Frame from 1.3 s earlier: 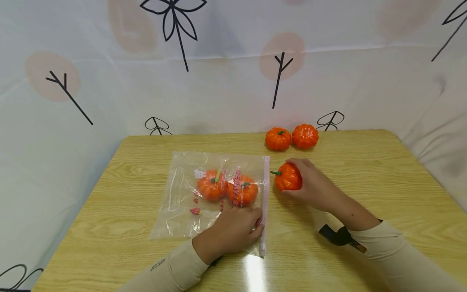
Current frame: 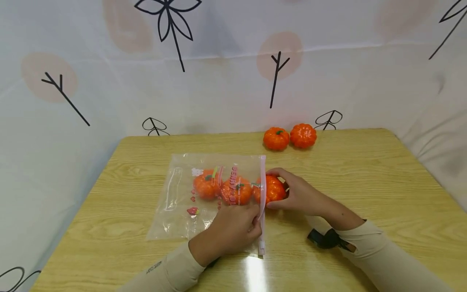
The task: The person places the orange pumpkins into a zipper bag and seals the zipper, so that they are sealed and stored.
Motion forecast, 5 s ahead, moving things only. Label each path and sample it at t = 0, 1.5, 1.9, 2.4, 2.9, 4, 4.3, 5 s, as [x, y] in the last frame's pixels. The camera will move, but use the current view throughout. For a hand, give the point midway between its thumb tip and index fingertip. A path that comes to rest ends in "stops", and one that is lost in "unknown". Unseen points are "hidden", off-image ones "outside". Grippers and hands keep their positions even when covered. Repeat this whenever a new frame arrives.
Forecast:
small orange pumpkin: [207, 185] [199, 186] [197, 186] [196, 186] [193, 186] [191, 186] [189, 186] [186, 185]
small orange pumpkin: [236, 191] [228, 192] [226, 192] [224, 192] [222, 190] [219, 185] [218, 183] [215, 178]
small orange pumpkin: [269, 190] [260, 192] [257, 192] [255, 192] [253, 191] [249, 190] [247, 188] [243, 183]

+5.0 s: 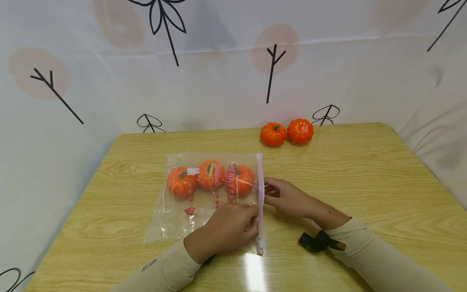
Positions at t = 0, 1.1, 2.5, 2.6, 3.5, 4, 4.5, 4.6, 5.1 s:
right hand: [263, 192] [260, 197] [295, 146] [296, 144] [296, 136] [302, 133] [310, 132] [311, 132] [310, 136]

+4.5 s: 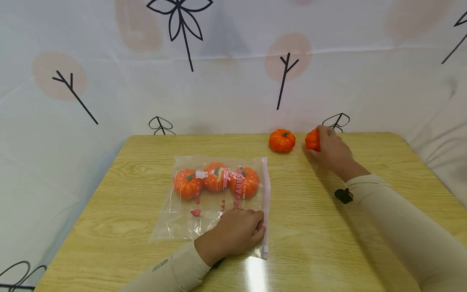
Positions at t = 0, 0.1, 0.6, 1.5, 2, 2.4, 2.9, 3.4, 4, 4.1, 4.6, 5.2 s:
small orange pumpkin: [316, 140] [316, 141] [316, 146] [308, 157] [297, 172] [293, 180] [292, 193] [286, 202] [280, 205] [279, 205] [274, 207] [270, 205]
left hand: [266, 230] [266, 230] [266, 230] [266, 231] [266, 231] [265, 231] [264, 228] [267, 224] [269, 223] [270, 224] [271, 225] [274, 224]
right hand: [320, 139] [320, 139] [320, 143] [312, 156] [304, 168] [300, 176] [295, 189] [290, 198] [286, 202] [284, 203] [280, 205] [277, 205]

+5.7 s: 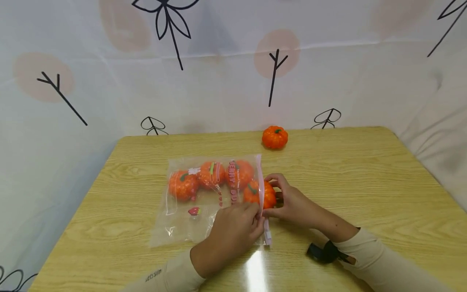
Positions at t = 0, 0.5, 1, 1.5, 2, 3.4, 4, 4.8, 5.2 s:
clear zipper bag with pink seal: [212, 200] [213, 188] stops
small orange pumpkin: [183, 186] [190, 172] [190, 165] stops
small orange pumpkin: [212, 175] [217, 166] stops
small orange pumpkin: [260, 196] [260, 192] [251, 193] [248, 190] [244, 192] [231, 192] stops
left hand: [266, 220] [258, 211] [256, 208] [259, 211] [259, 212] [262, 213] [262, 212] [259, 216] [260, 216]
right hand: [269, 197] [269, 192] [259, 191] [263, 192] [263, 192] [258, 197] [259, 193] [288, 156] [289, 143]

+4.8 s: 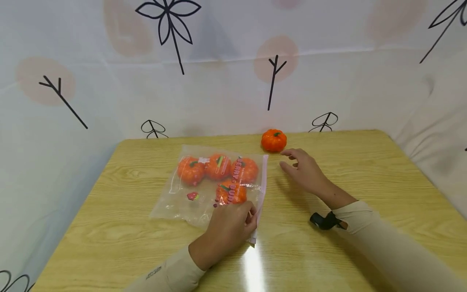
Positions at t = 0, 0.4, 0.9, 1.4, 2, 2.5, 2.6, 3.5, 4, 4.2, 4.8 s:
small orange pumpkin: [274, 141] [274, 141] [273, 141] [273, 141] [274, 144] [280, 149] [281, 151] [280, 167] [275, 177] [275, 179] [272, 184]
right hand: [288, 159] [288, 146] [284, 138] [282, 136] [283, 140] [288, 146] [289, 148] [287, 164] [283, 174] [282, 177] [281, 183]

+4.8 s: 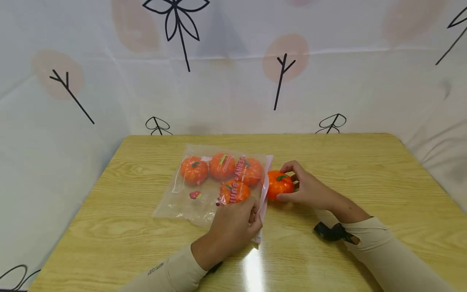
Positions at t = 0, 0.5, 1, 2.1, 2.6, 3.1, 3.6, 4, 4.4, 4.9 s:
small orange pumpkin: [235, 194] [235, 194] [235, 194] [226, 197] [225, 197] [220, 195] [216, 193] [215, 192] [209, 191] [208, 191]
small orange pumpkin: [278, 185] [271, 191] [267, 194] [261, 197] [258, 199] [254, 198] [251, 199] [249, 200] [240, 198] [239, 197]
right hand: [286, 184] [282, 189] [280, 194] [275, 201] [276, 197] [270, 198] [272, 197] [272, 198] [269, 203] [269, 203]

